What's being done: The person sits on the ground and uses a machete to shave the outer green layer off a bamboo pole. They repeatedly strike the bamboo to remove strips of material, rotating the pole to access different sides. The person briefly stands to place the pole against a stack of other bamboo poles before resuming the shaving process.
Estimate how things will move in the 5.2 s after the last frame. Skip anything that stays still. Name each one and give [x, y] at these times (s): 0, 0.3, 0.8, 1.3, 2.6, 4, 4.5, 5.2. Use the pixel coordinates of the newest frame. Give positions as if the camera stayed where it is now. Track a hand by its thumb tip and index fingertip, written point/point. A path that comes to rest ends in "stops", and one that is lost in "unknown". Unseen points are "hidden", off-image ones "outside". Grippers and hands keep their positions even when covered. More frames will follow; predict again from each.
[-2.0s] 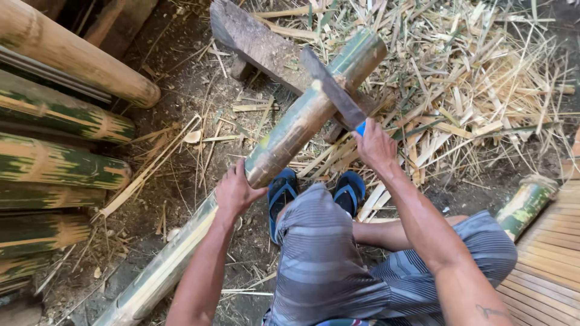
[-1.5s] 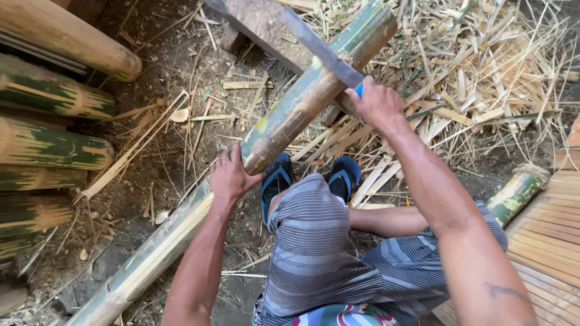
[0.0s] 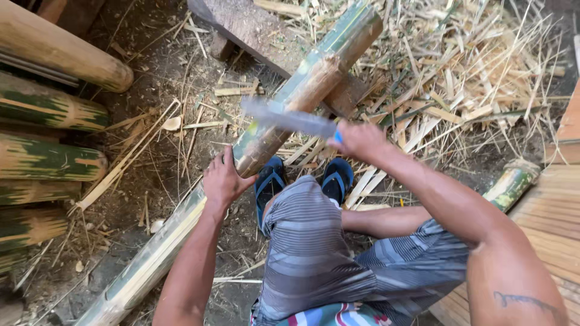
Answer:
machete with blue handle: [299, 122] [368, 46] [415, 55] [290, 107] [391, 50] [421, 49] [363, 130] [367, 127]
left hand: [259, 179]/[226, 144] [258, 178]/[227, 145] [254, 179]/[229, 145] [262, 187]/[235, 146] [263, 186]/[238, 149] [263, 187]/[235, 152] [235, 193]/[233, 189] [195, 227]/[201, 204]
right hand: [336, 130]/[356, 123] [378, 86]/[395, 90] [399, 100]/[416, 99] [321, 135]/[336, 131] [390, 77]/[396, 93] [412, 70]/[412, 94] [350, 155]/[368, 143] [321, 124]/[285, 105]

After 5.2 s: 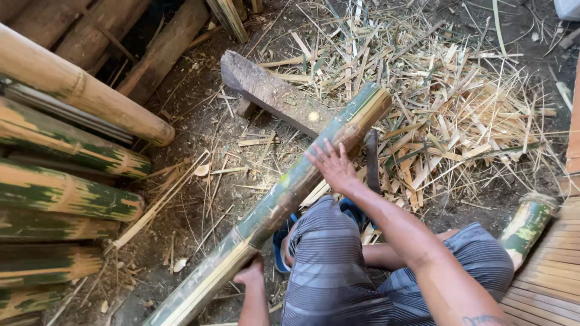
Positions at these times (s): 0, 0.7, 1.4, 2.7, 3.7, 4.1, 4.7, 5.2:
long partly shaved bamboo pole: [270, 210] [213, 174] [326, 82] [366, 71] [354, 67] [359, 73] [361, 70] [337, 100]
machete with blue handle: [372, 168] [372, 168] [372, 168] [372, 168] [372, 168] [355, 172] [358, 173] [377, 177]
left hand: [224, 267]/[230, 245] [82, 259]/[91, 226] [265, 77]/[280, 57] [291, 157]/[277, 144] [298, 180]/[270, 143] [292, 183]/[273, 146] [294, 184]/[278, 145] [298, 178]/[279, 140]
right hand: [340, 166]/[308, 151] [277, 161]/[285, 131] [302, 161]/[334, 116] [320, 164]/[328, 144] [339, 155]/[339, 148] [350, 204]/[363, 202] [356, 207]/[364, 200] [379, 193]/[383, 201]

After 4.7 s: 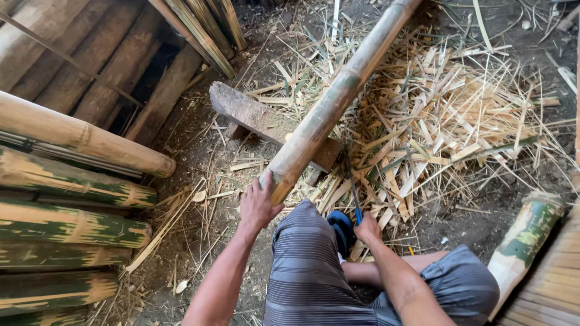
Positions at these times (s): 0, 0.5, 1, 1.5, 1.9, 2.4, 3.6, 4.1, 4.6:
long partly shaved bamboo pole: [337, 95] [318, 124] [323, 131] [325, 137] [323, 133] [316, 138] [309, 132] [322, 123] [326, 119]
machete with blue handle: [353, 192] [368, 196] [353, 212] [434, 212] [475, 197] [356, 159] [293, 184] [384, 113] [404, 107]
left hand: [284, 207]/[266, 170] [287, 200]/[268, 165] [290, 203]/[270, 168] [292, 203]/[273, 169] [292, 200]/[272, 169] [277, 221]/[251, 186] [268, 211]/[247, 189] [275, 214]/[250, 189] [277, 215]/[253, 190]
right hand: [355, 227]/[364, 219] [374, 211]/[379, 219] [375, 226]/[377, 228] [460, 223]/[463, 219] [493, 213]/[500, 214] [391, 190]/[402, 180] [334, 187]/[346, 188] [388, 133]/[396, 139] [397, 127]/[406, 134]

